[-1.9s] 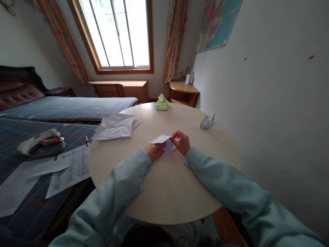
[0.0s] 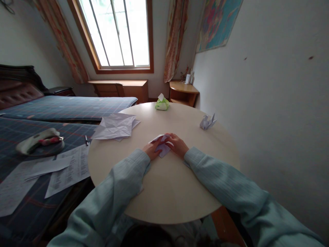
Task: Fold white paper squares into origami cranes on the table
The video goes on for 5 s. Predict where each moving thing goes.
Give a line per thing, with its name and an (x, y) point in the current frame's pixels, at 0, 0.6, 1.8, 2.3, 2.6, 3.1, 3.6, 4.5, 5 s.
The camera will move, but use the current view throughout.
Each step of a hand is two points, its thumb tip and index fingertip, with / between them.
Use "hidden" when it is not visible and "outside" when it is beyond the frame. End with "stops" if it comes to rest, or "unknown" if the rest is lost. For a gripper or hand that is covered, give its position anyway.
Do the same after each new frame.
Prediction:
left hand: (160, 151)/(162, 136) (161, 149)/(164, 141) (163, 153)/(166, 145) (163, 156)/(167, 145) (163, 154)/(163, 149) (165, 155)/(163, 149) stops

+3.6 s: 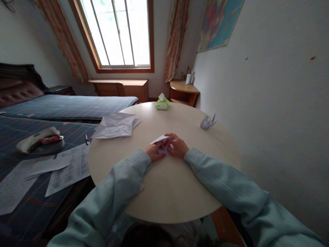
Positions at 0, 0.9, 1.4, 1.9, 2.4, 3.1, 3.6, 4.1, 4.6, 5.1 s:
partly folded white origami paper: (162, 144) (161, 145) (162, 145) (162, 145) (163, 141) (161, 147) (159, 149) stops
left hand: (164, 155)/(163, 149) (165, 157)/(163, 150) (165, 157)/(163, 150) (165, 157)/(165, 151) (164, 154)/(165, 150) (167, 151)/(164, 145) (166, 147)/(162, 150) stops
right hand: (169, 146)/(165, 145) (165, 145)/(163, 146) (164, 145)/(164, 146) (166, 145)/(163, 145) (168, 140)/(165, 129) (163, 150)/(163, 135) (161, 152)/(160, 137) unknown

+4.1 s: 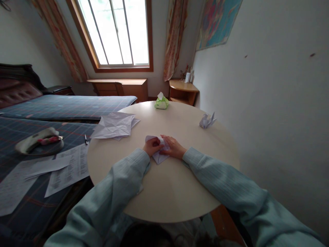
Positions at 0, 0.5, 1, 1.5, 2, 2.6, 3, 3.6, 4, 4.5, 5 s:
left hand: (164, 146)/(158, 146) (165, 149)/(161, 146) (164, 148)/(161, 145) (161, 145)/(163, 145) (163, 144)/(164, 144) (164, 147)/(163, 145) (161, 148)/(160, 144) (162, 143)/(162, 142) (163, 143)/(164, 144) (162, 143)/(164, 142) (163, 143)/(163, 141)

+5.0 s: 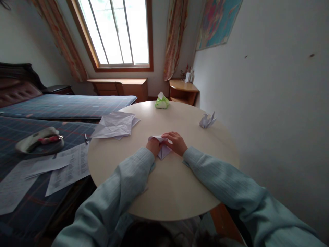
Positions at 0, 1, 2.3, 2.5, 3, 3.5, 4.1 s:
partly folded white origami paper: (162, 148) (163, 146) (160, 154) (159, 154) (162, 139) (164, 140) (166, 135)
left hand: (163, 142)/(163, 140) (164, 145)/(166, 144) (160, 134)/(160, 135) (158, 133)/(160, 135) (156, 134)/(155, 130) (155, 143)/(155, 134) (167, 149)/(170, 143)
right hand: (163, 141)/(161, 138) (166, 139)/(165, 139) (162, 148)/(165, 150) (162, 148)/(165, 150) (169, 141)/(169, 139) (171, 138)/(170, 138) (172, 137)/(171, 136)

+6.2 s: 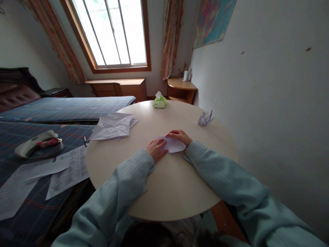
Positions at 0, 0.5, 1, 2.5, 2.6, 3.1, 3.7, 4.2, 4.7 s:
partly folded white origami paper: (173, 144) (175, 146) (170, 142) (169, 143) (169, 143) (164, 136) (162, 140) (162, 142) (163, 143)
left hand: (167, 150)/(167, 142) (167, 151)/(166, 142) (171, 150)/(162, 146) (169, 150)/(164, 146) (169, 150)/(164, 144) (173, 153)/(171, 152) (175, 163)/(181, 158) (178, 167)/(184, 161) (178, 167)/(184, 162)
right hand: (168, 134)/(167, 137) (167, 138)/(165, 138) (173, 139)/(170, 137) (167, 143)/(167, 144) (166, 143)/(167, 144) (165, 143)/(166, 144) (162, 143)/(164, 141) (162, 146)/(167, 147) (165, 143)/(166, 143)

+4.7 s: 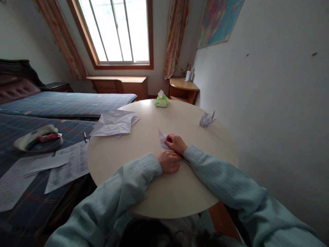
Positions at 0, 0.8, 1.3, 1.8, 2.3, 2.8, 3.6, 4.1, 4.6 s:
left hand: (178, 166)/(184, 161) (168, 148)/(173, 146) (166, 147)/(165, 149) (157, 135)/(153, 129) (157, 130)/(157, 130) (164, 138)/(160, 131) (167, 138)/(166, 134) (167, 137)/(164, 136) (163, 133)/(161, 134)
right hand: (165, 142)/(166, 142) (165, 142)/(167, 142) (166, 141)/(165, 140) (164, 142)/(166, 140) (163, 143)/(164, 140) (163, 143)/(166, 142) (168, 134)/(170, 137) (170, 131)/(172, 135) (172, 129)/(174, 132)

